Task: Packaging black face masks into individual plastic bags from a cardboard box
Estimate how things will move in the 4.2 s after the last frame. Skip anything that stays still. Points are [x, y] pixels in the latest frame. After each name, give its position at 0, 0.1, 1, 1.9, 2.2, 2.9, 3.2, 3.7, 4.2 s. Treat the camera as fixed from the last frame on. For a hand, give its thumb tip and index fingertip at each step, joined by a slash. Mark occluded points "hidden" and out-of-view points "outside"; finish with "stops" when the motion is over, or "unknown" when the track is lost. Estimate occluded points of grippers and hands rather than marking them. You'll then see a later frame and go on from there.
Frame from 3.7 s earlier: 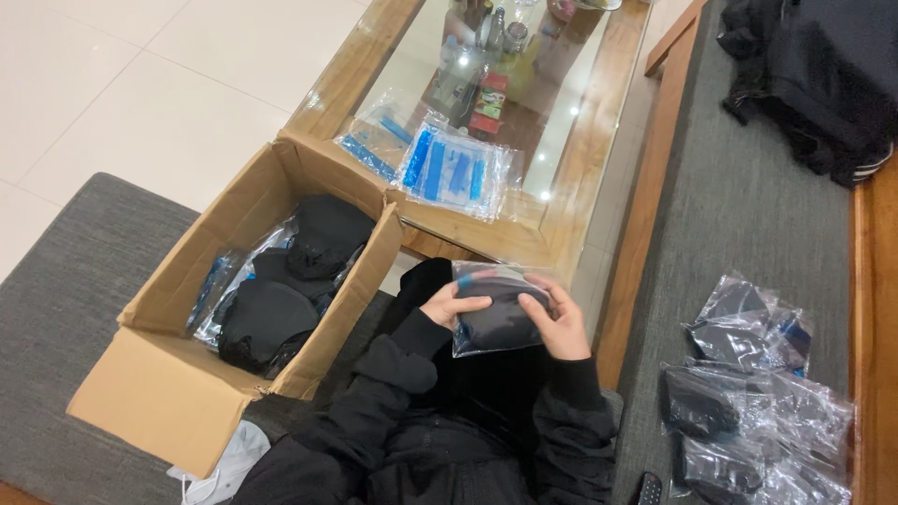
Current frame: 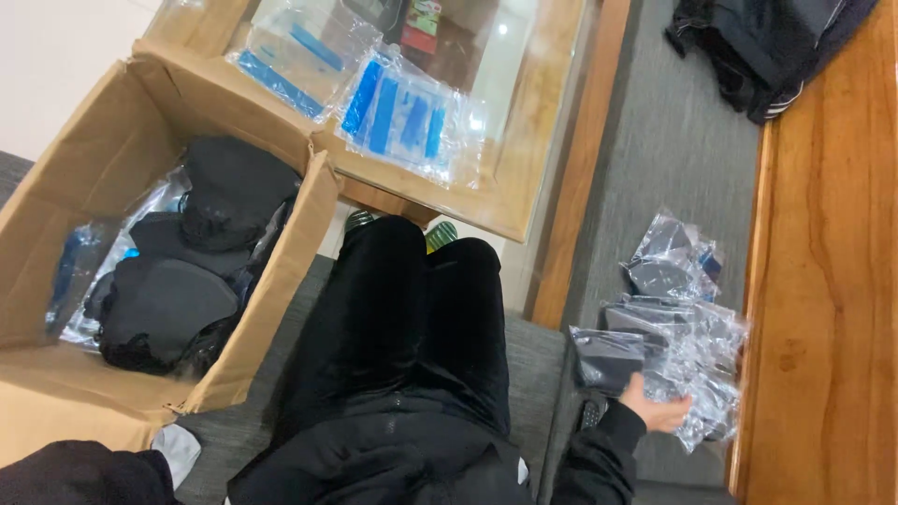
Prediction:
stack of black face masks: [166, 313] [166, 313] [166, 313] [187, 293] [190, 300] [176, 299] [173, 299] [368, 239] [505, 191]
right hand: [634, 373]/[686, 394] [638, 362]/[682, 366] [448, 312]/[442, 301] [448, 303]/[443, 295] [450, 303]/[445, 294] [455, 308]/[448, 299] [456, 310]/[447, 301] [437, 287]/[454, 248] [496, 206]/[518, 187]

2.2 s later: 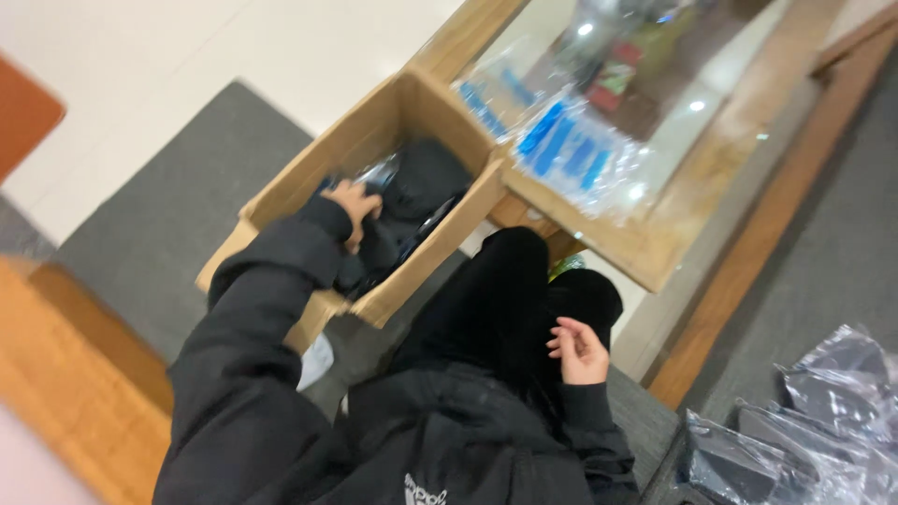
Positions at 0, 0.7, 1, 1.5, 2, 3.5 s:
stack of black face masks: [369, 252] [359, 250] [359, 248] [517, 225] [647, 233] [656, 243]
stack of blue-printed clear plastic bags: [575, 151] [575, 151] [575, 151] [575, 151] [575, 151] [532, 125]
left hand: [356, 253]/[369, 218] [353, 255]/[370, 215] [348, 248]/[362, 213] [494, 230]/[519, 211] [632, 246]/[675, 209] [593, 169]/[608, 142]
right hand: [563, 329]/[561, 319] [566, 334]/[562, 323] [566, 336]/[561, 324] [560, 289]/[586, 258] [636, 250]/[664, 237] [648, 265]/[681, 255]

